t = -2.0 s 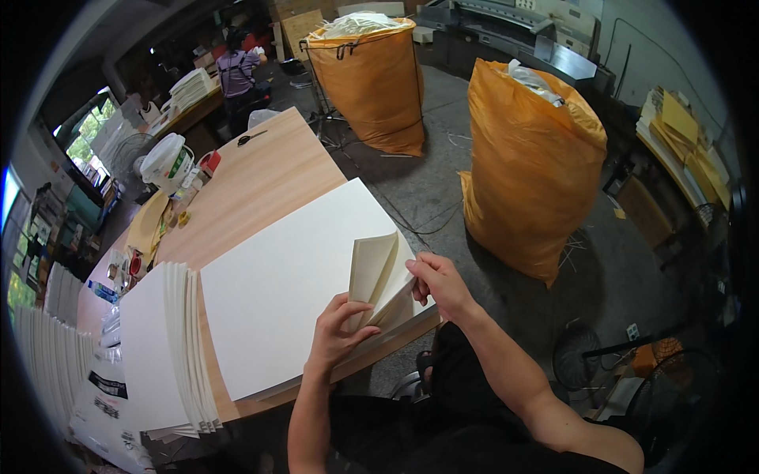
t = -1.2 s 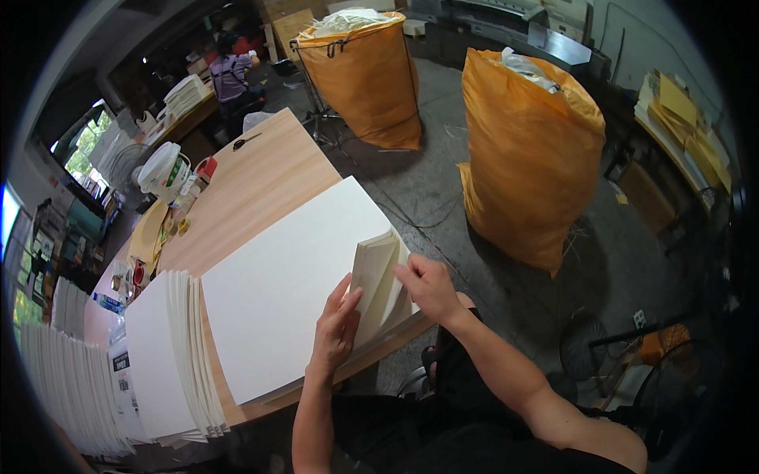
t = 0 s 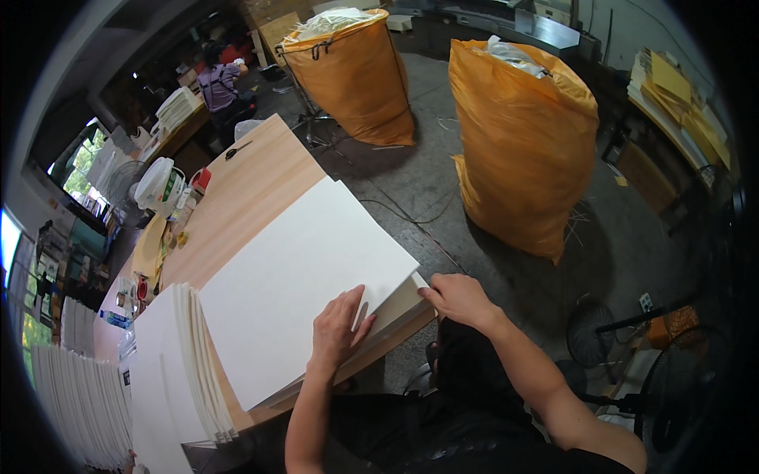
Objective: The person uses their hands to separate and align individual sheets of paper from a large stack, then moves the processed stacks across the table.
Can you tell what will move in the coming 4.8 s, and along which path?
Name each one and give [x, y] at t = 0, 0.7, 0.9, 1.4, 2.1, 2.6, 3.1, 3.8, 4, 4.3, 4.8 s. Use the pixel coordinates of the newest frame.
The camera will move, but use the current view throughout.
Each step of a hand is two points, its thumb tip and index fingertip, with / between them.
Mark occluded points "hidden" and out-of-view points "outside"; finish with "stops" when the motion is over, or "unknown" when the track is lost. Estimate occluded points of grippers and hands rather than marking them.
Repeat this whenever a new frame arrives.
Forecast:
left hand: [369, 316]/[363, 288] [377, 328]/[370, 298] [375, 329]/[370, 298] [367, 317]/[372, 298] [377, 329]/[369, 298] [367, 318]/[368, 297] [368, 316]/[367, 295] [376, 326]/[385, 301] [378, 324]/[390, 293] [375, 312]/[369, 275] [363, 305]/[381, 285]
right hand: [422, 289]/[440, 288] [395, 265]/[403, 282] [397, 266]/[405, 283] [396, 266]/[404, 283] [400, 266]/[409, 283] [397, 263]/[404, 281] [392, 271]/[403, 287] [401, 332]/[388, 311] [400, 329]/[390, 310] [424, 292]/[436, 292] [393, 274]/[409, 286]

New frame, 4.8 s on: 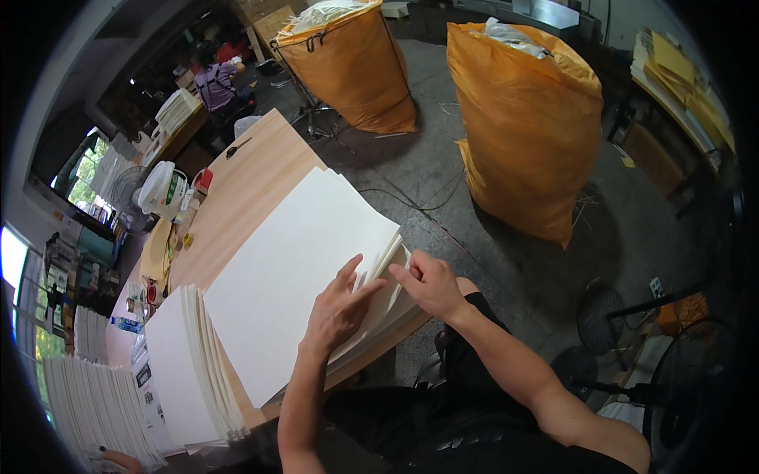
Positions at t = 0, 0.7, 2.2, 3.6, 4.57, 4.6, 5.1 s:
left hand: [368, 299]/[385, 279] [373, 308]/[385, 281] [389, 318]/[386, 288] [390, 313]/[388, 274] [372, 301]/[387, 280] [374, 302]/[387, 280] [384, 319]/[384, 285]
right hand: [397, 267]/[414, 279] [406, 260]/[415, 279] [403, 259]/[412, 277] [410, 325]/[404, 308] [404, 263]/[414, 278] stops

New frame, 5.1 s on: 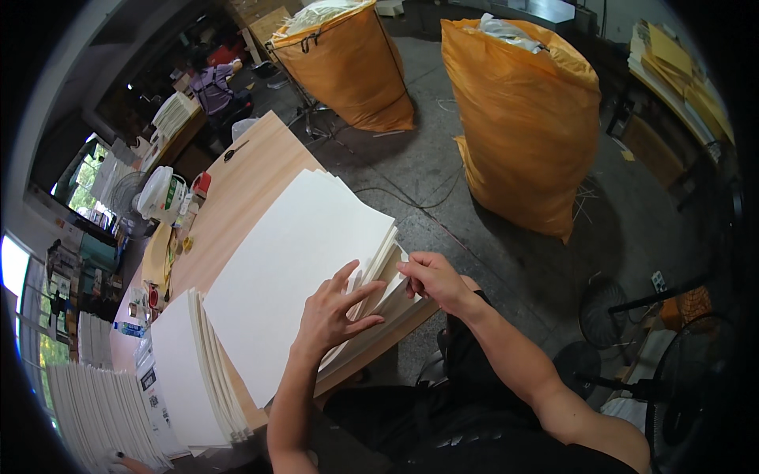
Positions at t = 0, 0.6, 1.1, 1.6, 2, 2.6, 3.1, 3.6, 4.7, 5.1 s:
stack of white paper sheets: [298, 276] [298, 277] [298, 278] [297, 276] [297, 277] [296, 279] [284, 291] [262, 309] [159, 389] [184, 391]
left hand: [381, 319]/[380, 286] [368, 309]/[379, 289] [371, 314]/[379, 288] [378, 320]/[379, 291] [366, 304]/[385, 289] [379, 318]/[382, 290] [346, 381]/[356, 366] [226, 413]/[249, 380] [202, 449]/[197, 441] [214, 442]/[215, 435]
right hand: [399, 262]/[408, 280] [399, 263]/[409, 280] [403, 264]/[415, 280] [400, 261]/[411, 278] [402, 263]/[411, 281] [421, 278]/[414, 275] [379, 287]/[369, 284] [400, 269]/[390, 270] [168, 311]/[172, 309] [192, 320]/[197, 320]

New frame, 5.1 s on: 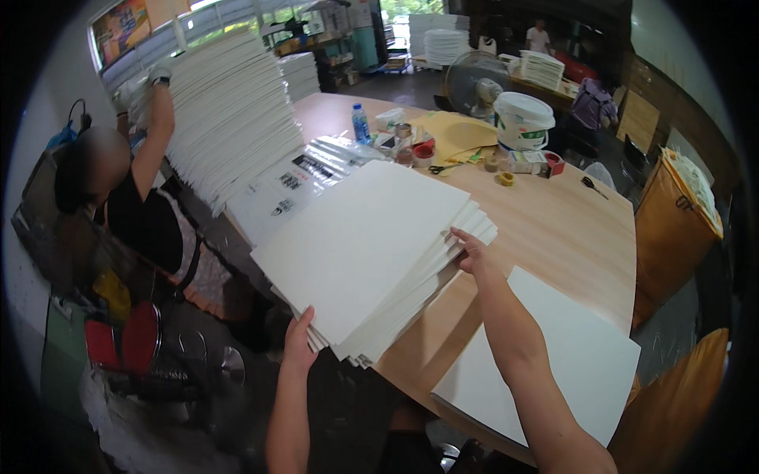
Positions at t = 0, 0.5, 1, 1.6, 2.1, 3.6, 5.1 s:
stack of white paper sheets: [365, 251] [364, 261] [398, 261] [454, 300] stops
stack of white paper sheets: [540, 361] [540, 361] [540, 361] [540, 361] [540, 361] [561, 369] [560, 364]
left hand: [310, 309]/[315, 299] [352, 333]/[343, 314] [334, 316]/[322, 298] [418, 357]/[421, 342] [451, 372]/[456, 355] [560, 448]/[580, 428] [570, 431]/[590, 427]
right hand: [450, 227]/[447, 231] [575, 396]/[571, 393] [577, 470]/[574, 468] outside outside [621, 430]/[609, 445] [616, 425]/[607, 440]

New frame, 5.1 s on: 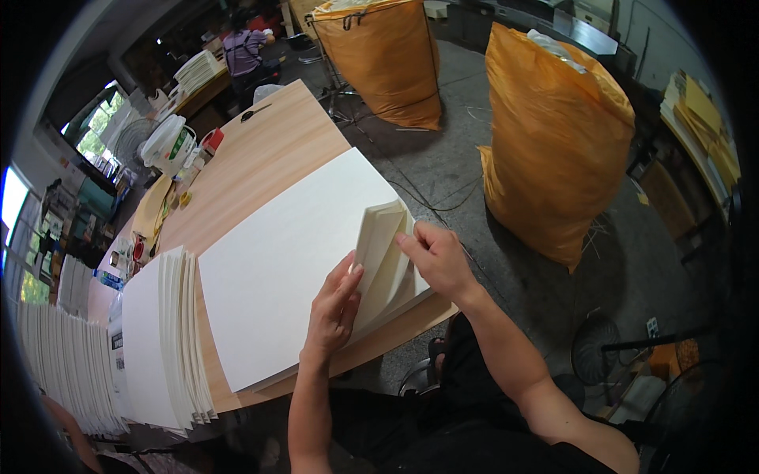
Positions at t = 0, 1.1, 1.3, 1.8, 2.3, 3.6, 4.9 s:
left hand: [366, 297]/[369, 274] [381, 296]/[377, 260] [380, 295]/[378, 260] [365, 286]/[381, 274] [390, 303]/[377, 277] [387, 306]/[382, 274] [369, 292]/[381, 267]
right hand: [401, 236]/[419, 254] [426, 284]/[429, 276] [435, 265]/[457, 265] [411, 244]/[429, 259] [411, 232]/[420, 250] stops

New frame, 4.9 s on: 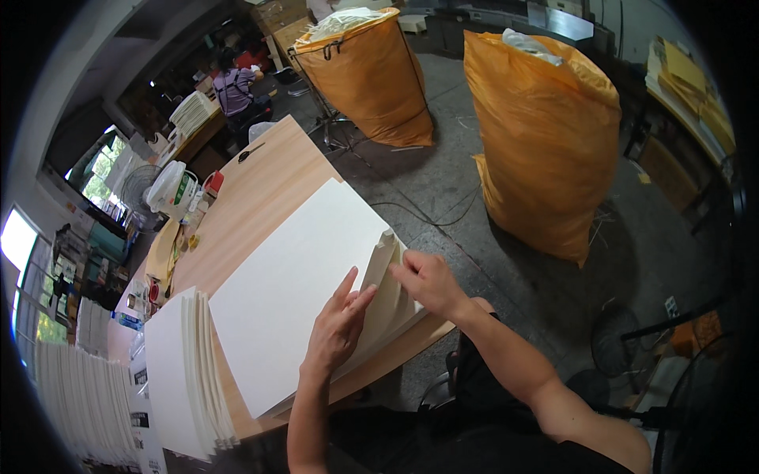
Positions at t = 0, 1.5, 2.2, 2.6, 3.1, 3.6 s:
left hand: [368, 316]/[375, 292] [375, 306]/[392, 281] [388, 323]/[388, 293] [378, 313]/[391, 292] [382, 317]/[386, 293] [388, 324]/[390, 296]
right hand: [395, 259]/[407, 276] [401, 272]/[418, 281] [408, 261]/[414, 280] [404, 269]/[416, 281] [413, 260]/[420, 279] [411, 260]/[419, 280]

